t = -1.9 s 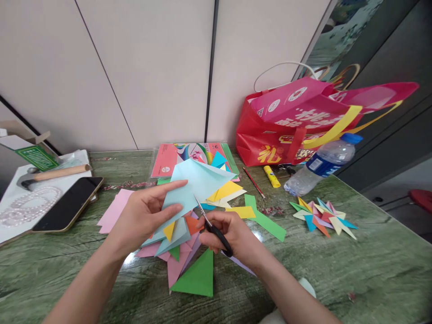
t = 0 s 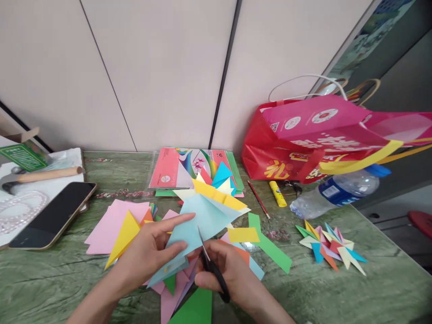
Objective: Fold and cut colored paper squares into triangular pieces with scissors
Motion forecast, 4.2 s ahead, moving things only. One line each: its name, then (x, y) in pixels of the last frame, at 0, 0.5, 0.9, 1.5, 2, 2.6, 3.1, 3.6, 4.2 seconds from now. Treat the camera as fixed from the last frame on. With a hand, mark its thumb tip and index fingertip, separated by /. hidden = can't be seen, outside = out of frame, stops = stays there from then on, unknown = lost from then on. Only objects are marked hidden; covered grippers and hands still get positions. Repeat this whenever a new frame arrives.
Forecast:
black-handled scissors: (211, 266) (212, 267) (206, 258) (210, 267) (210, 269) (210, 266) (210, 276) stops
light blue paper sheet: (196, 224) (194, 222) (190, 220) (192, 227) (190, 229) (190, 232) (190, 238) (192, 240) (191, 242)
left hand: (189, 242)/(197, 215) (185, 241)/(193, 212) (185, 221)/(177, 191) (190, 233)/(194, 227) (187, 230)/(194, 230) (184, 224)/(181, 196) (188, 235)/(185, 245) (188, 236)/(185, 249) (187, 241)/(184, 254)
right hand: (196, 293)/(194, 263) (193, 293)/(192, 262) (190, 274)/(189, 254) (194, 290)/(191, 266) (190, 290)/(192, 267) (190, 283)/(194, 267) (192, 299)/(191, 265) (195, 304)/(188, 266) (195, 308)/(187, 269)

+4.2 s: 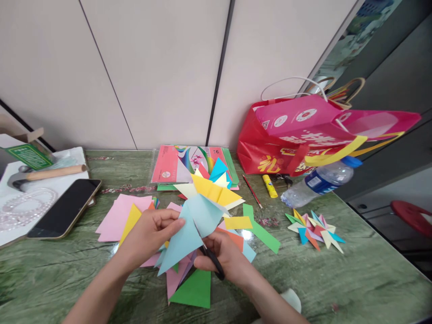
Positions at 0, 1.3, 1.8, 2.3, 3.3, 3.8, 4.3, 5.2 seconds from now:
light blue paper sheet: (192, 225) (191, 225) (191, 232) (190, 232) (182, 232) (184, 233) (193, 234) (196, 236)
left hand: (188, 224)/(186, 235) (188, 216)/(189, 221) (192, 219)/(188, 233) (191, 220)/(185, 235) (186, 213)/(186, 212) (186, 214)/(188, 204) (192, 219)/(191, 202) (195, 218)/(190, 231)
right hand: (196, 274)/(189, 249) (191, 265)/(191, 250) (193, 270)/(191, 242) (191, 278)/(190, 245) (191, 272)/(197, 250) (198, 286)/(190, 252) (194, 288)/(194, 253) (189, 285)/(192, 252)

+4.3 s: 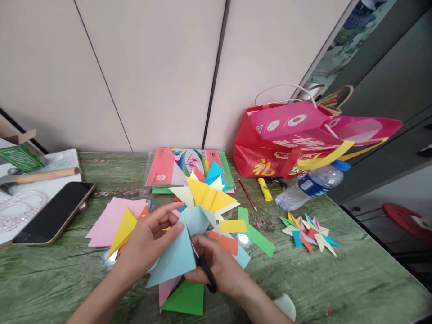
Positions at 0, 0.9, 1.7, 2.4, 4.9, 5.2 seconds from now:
black-handled scissors: (200, 264) (200, 263) (203, 268) (201, 265) (225, 220) (222, 221)
light blue paper sheet: (186, 238) (188, 241) (191, 240) (192, 218) (207, 223) (207, 223)
light blue paper triangle: hidden hidden hidden (177, 266) (163, 279) (163, 279)
left hand: (185, 224)/(185, 206) (188, 222)/(183, 235) (189, 223)/(182, 236) (190, 226)/(183, 238) (142, 196)/(141, 187) (183, 214)/(183, 207)
right hand: (185, 295)/(186, 258) (180, 292)/(185, 257) (181, 292)/(186, 260) (180, 279)/(190, 260) (220, 223)/(219, 217) (218, 225)/(216, 220)

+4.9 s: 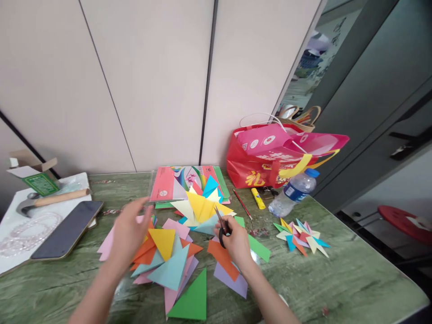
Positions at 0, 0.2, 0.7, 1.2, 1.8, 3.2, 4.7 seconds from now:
black-handled scissors: (223, 228) (220, 228) (210, 251) (214, 243) (230, 231) (218, 240) (201, 257)
light blue paper sheet: (207, 227) (207, 227) (189, 242) (186, 241) (203, 218) (195, 220) (185, 213)
left hand: (151, 208)/(150, 201) (185, 221)/(185, 217) (186, 225)/(188, 215) (193, 244)/(194, 230) (189, 221)/(187, 215) (196, 229)/(196, 222) (189, 228)/(183, 215)
right hand: (219, 230)/(218, 225) (217, 232)/(215, 228) (209, 251)/(201, 245) (204, 241)/(211, 226) (216, 225)/(227, 225) (202, 235)/(213, 230) (186, 269)/(188, 255)

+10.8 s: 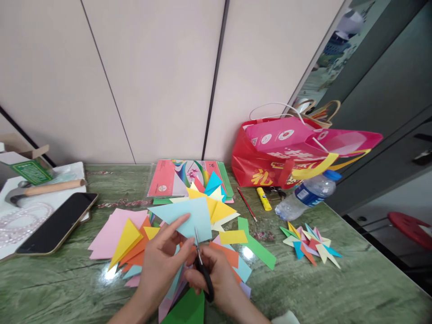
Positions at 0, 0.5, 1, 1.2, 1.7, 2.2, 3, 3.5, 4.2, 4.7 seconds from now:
black-handled scissors: (201, 265) (203, 263) (203, 263) (204, 263) (205, 262) (208, 263) (208, 262) (208, 269) (212, 271) (213, 272)
light blue paper sheet: (190, 218) (194, 220) (194, 220) (194, 219) (196, 222) (200, 226) (200, 226) (195, 233) (198, 240) (198, 240)
left hand: (194, 238)/(189, 215) (197, 242)/(195, 219) (197, 243)/(195, 219) (197, 243)/(194, 219) (199, 245)/(197, 219) (200, 248)/(199, 223) (200, 249)/(199, 222) (190, 236)/(191, 222) (195, 242)/(197, 226) (195, 241)/(197, 225)
right hand: (183, 281)/(191, 268) (184, 278)/(192, 258) (184, 280)/(196, 263) (183, 276)/(195, 264) (183, 275)/(192, 263) (188, 273)/(184, 252) (185, 269)/(187, 263) (189, 282)/(188, 272) (191, 285)/(194, 259) (191, 279)/(198, 263)

